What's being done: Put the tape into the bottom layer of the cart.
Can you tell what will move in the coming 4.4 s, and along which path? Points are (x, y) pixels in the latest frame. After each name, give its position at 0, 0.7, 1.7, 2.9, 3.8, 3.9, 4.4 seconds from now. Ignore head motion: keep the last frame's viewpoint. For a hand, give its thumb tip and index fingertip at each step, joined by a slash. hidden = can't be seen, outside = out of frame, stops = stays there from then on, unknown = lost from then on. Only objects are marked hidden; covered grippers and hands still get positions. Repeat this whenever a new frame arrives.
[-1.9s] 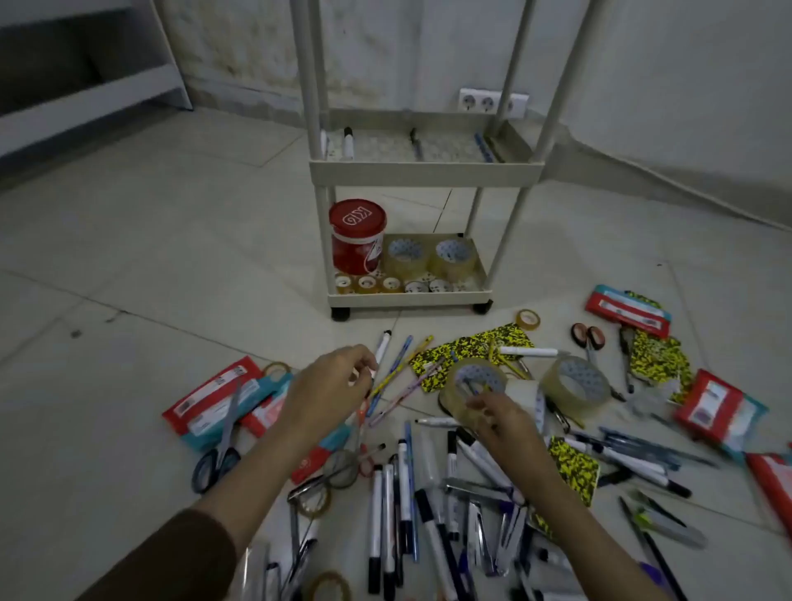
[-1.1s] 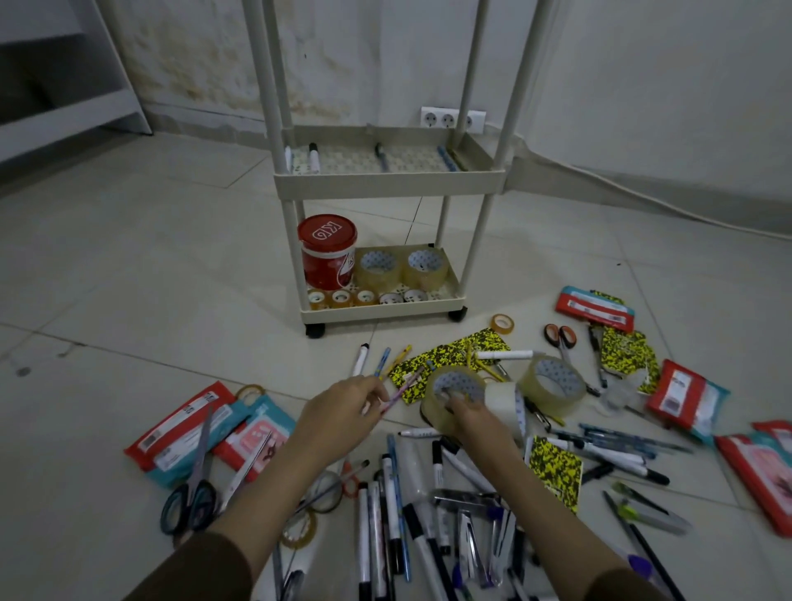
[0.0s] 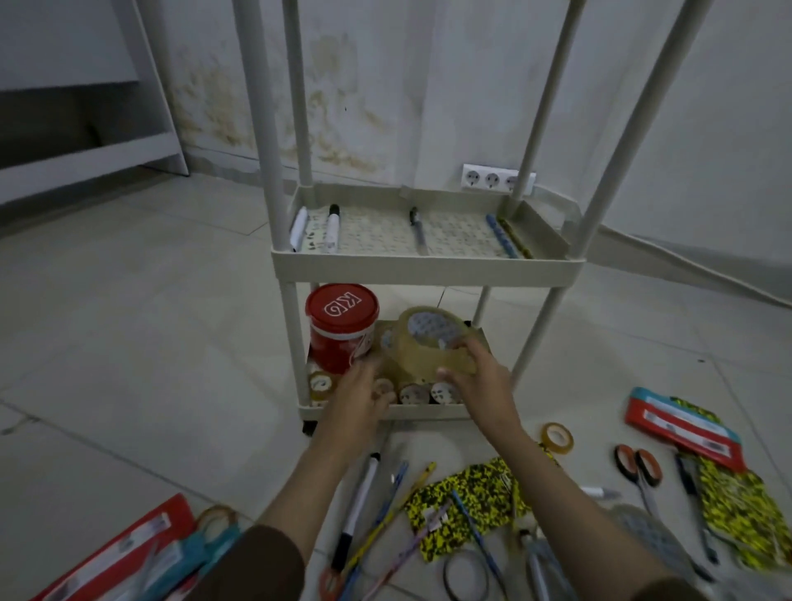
large clear tape roll: (432, 342) (400, 347) (392, 349) stops
large clear tape roll: (646, 545) (646, 545) (646, 545) (552, 514) (459, 346) (455, 350) (454, 366)
large white tape roll: (547, 574) (547, 574) (547, 574) (459, 506) (338, 448) (336, 437) (385, 399)
left hand: (393, 396)/(392, 358) (345, 438)/(373, 416) (397, 488)/(411, 474) (457, 541)/(459, 527) (332, 469)/(334, 448) (332, 468)/(335, 448) (384, 438)/(389, 422)
right hand: (439, 367)/(448, 346) (413, 370)/(417, 347) (553, 511)/(539, 505) (592, 528)/(571, 499) (466, 375)/(452, 352) (458, 381)/(445, 356) (397, 436)/(394, 413)

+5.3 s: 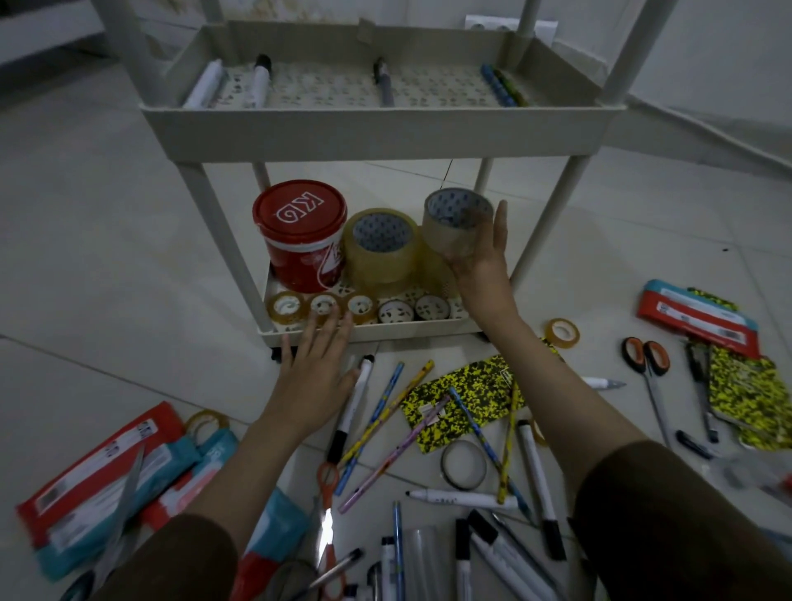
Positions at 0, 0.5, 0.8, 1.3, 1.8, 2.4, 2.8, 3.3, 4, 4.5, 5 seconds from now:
small yellow tape roll: hidden outside outside outside outside (257, 547) (323, 377) (335, 321) (364, 304) stops
black tape roll: hidden (290, 595) (290, 595) (290, 595) outside (315, 570) (427, 331) (425, 303) stops
small yellow tape roll: (562, 332) (562, 332) (562, 332) (562, 332) (562, 332) (562, 332) (562, 332) (562, 332) (562, 332) (561, 332) (473, 350)
left hand: (359, 359)/(343, 306) (350, 398)/(365, 379) (349, 473)/(363, 462) (301, 538)/(298, 519) outside (236, 546)/(255, 566) (316, 387)/(314, 385) (339, 334)/(333, 325) (366, 323)/(365, 305) (407, 395)/(416, 368) (403, 377)/(412, 348)
right hand: (451, 251)/(473, 203) (487, 384)/(475, 375) (522, 473)/(510, 480) outside/(453, 597) outside (333, 570)/(327, 582) (440, 345)/(435, 339) (431, 307)/(428, 304) (521, 360)/(514, 340) (536, 347)/(541, 336) (482, 376)/(473, 366)

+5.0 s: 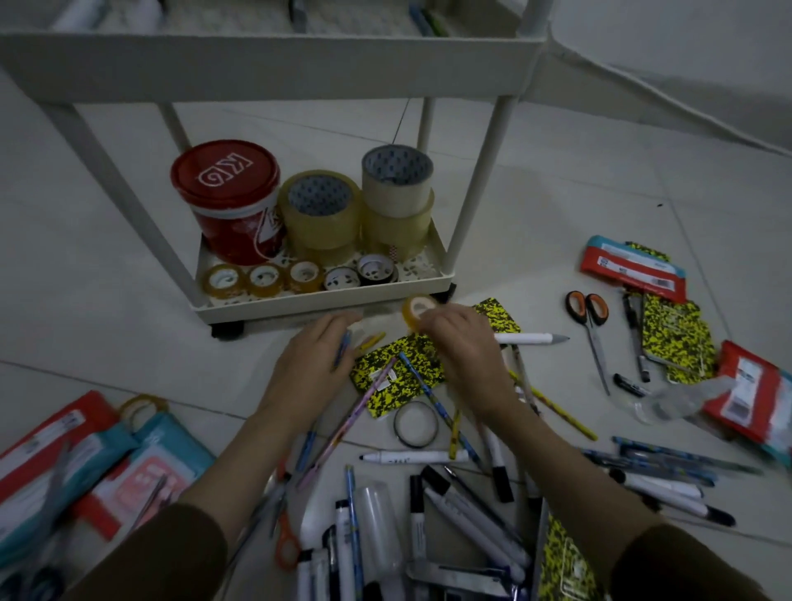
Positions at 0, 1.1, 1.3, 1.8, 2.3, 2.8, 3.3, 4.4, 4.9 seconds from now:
small yellow tape roll: (420, 311) (261, 275) stops
small yellow tape roll: (494, 382) (494, 382) (494, 382) (418, 349) (338, 313) (238, 269) (216, 276) stops
black tape roll: (416, 424) (416, 424) (416, 424) (416, 424) (416, 424) hidden hidden (412, 419) (212, 444)
left hand: (350, 343)/(359, 313) (253, 354)/(251, 297) (267, 387)/(284, 350) (325, 432)/(344, 416) (310, 436)/(328, 420) (242, 410)/(240, 363) (234, 401)/(237, 361) (273, 458)/(295, 436) (196, 472)/(204, 459)
right hand: (429, 335)/(420, 326) (293, 310)/(272, 293) (368, 387)/(349, 374) (491, 403)/(478, 383) (464, 380)/(456, 371) (260, 285)/(245, 274) (239, 288)/(220, 280) (432, 428)/(418, 421) (237, 423)/(215, 418)

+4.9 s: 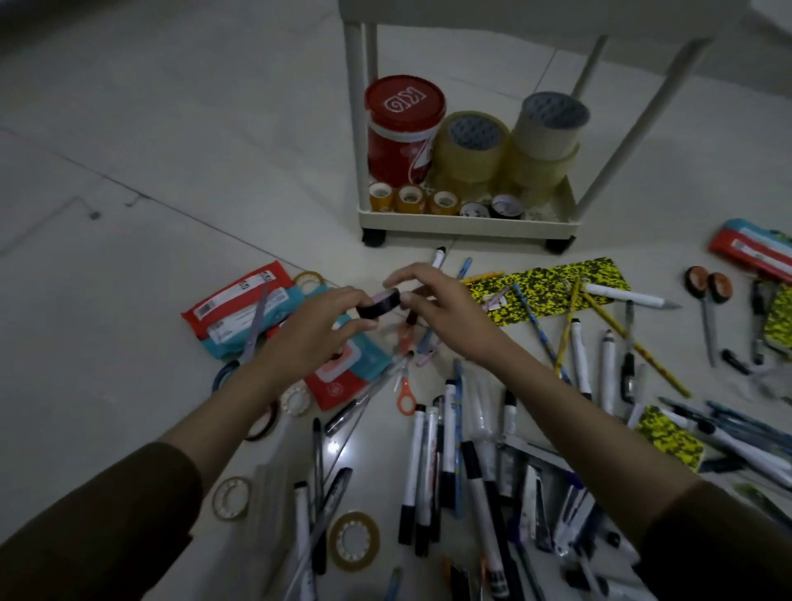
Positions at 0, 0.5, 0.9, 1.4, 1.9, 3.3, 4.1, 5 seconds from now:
black tape roll: (380, 304) (268, 284) (275, 285) (300, 273) (329, 263) (482, 202) stops
small yellow tape roll: (308, 283) (308, 280) (341, 279) (414, 201) (435, 192) (446, 196) stops
medium amber tape roll: (354, 540) (354, 540) (354, 540) (354, 540) (354, 540) (354, 540) (354, 540) (358, 523)
left hand: (369, 319)/(374, 312) (267, 302)/(269, 290) (274, 301)/(277, 288) (304, 280)/(307, 275) (323, 259)/(334, 262) (445, 230)/(438, 188) (395, 298)/(409, 288) (263, 428)/(269, 414)
right hand: (402, 292)/(386, 285) (333, 298)/(311, 279) (356, 287)/(346, 271) (428, 220)/(430, 204) (443, 209)/(450, 188) (492, 208)/(489, 204) (467, 314)/(459, 313) (348, 503)/(349, 490)

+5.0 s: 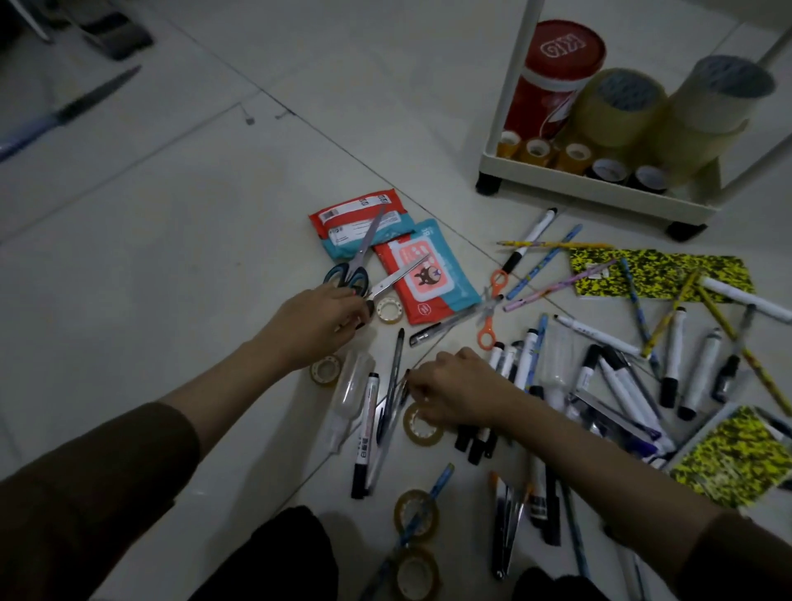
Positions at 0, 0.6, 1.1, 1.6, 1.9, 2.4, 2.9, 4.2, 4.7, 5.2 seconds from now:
medium amber tape roll: (423, 423) (474, 318) (547, 216) (545, 146) stops
small yellow tape roll: (389, 309) (392, 307) (445, 229) (496, 168) (497, 173) (511, 159) (512, 134) stops
small yellow tape roll: (325, 369) (325, 369) (325, 369) hidden hidden hidden hidden (332, 349) (454, 309) (494, 294)
left hand: (366, 318)/(370, 310) (401, 313)/(397, 294) (448, 237)/(437, 239) (490, 180)/(489, 172) (490, 187)/(491, 178) (504, 164)/(506, 156) (456, 175)/(465, 177) (337, 337)/(337, 329) (465, 318)/(465, 302) (513, 303)/(510, 290)
right hand: (419, 403)/(422, 393) (481, 311)/(497, 300) (558, 214)/(571, 207) (560, 130)/(560, 127) (567, 132)/(569, 122) (524, 168)/(518, 158) (521, 140)/(521, 133) (481, 331)/(469, 327) (583, 373)/(563, 370) (629, 356)/(620, 340)

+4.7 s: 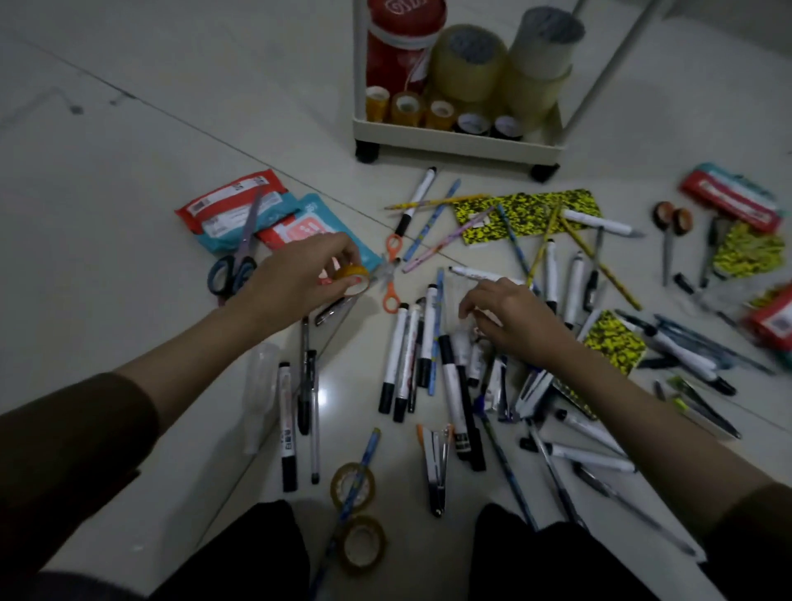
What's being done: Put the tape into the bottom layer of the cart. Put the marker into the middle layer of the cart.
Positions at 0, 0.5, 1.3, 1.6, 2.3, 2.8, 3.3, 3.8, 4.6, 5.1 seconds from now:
small yellow tape roll: (351, 279) (389, 256) (449, 118) (426, 99) (368, 103) (394, 125) stops
white marker: (484, 275) (484, 275) (484, 275) (484, 275) (484, 275) (484, 275) (484, 275) (484, 275) (502, 279) (512, 282)
left hand: (360, 284)/(356, 268) (403, 260)/(397, 248) (425, 121)/(424, 110) (402, 169)/(400, 122) (378, 172)/(383, 117) (374, 174)/(384, 140) (440, 178)/(447, 181) (506, 251)/(513, 255) (507, 300)/(532, 293) (498, 293)/(517, 278)
right hand: (478, 312)/(462, 313) (514, 289)/(505, 277) (466, 113)/(472, 108) (439, 86)/(441, 90) (389, 74)/(390, 85) (439, 121)/(436, 130) (571, 263)/(561, 263) (584, 287)/(586, 280) (560, 303)/(575, 284) (570, 313)/(585, 298)

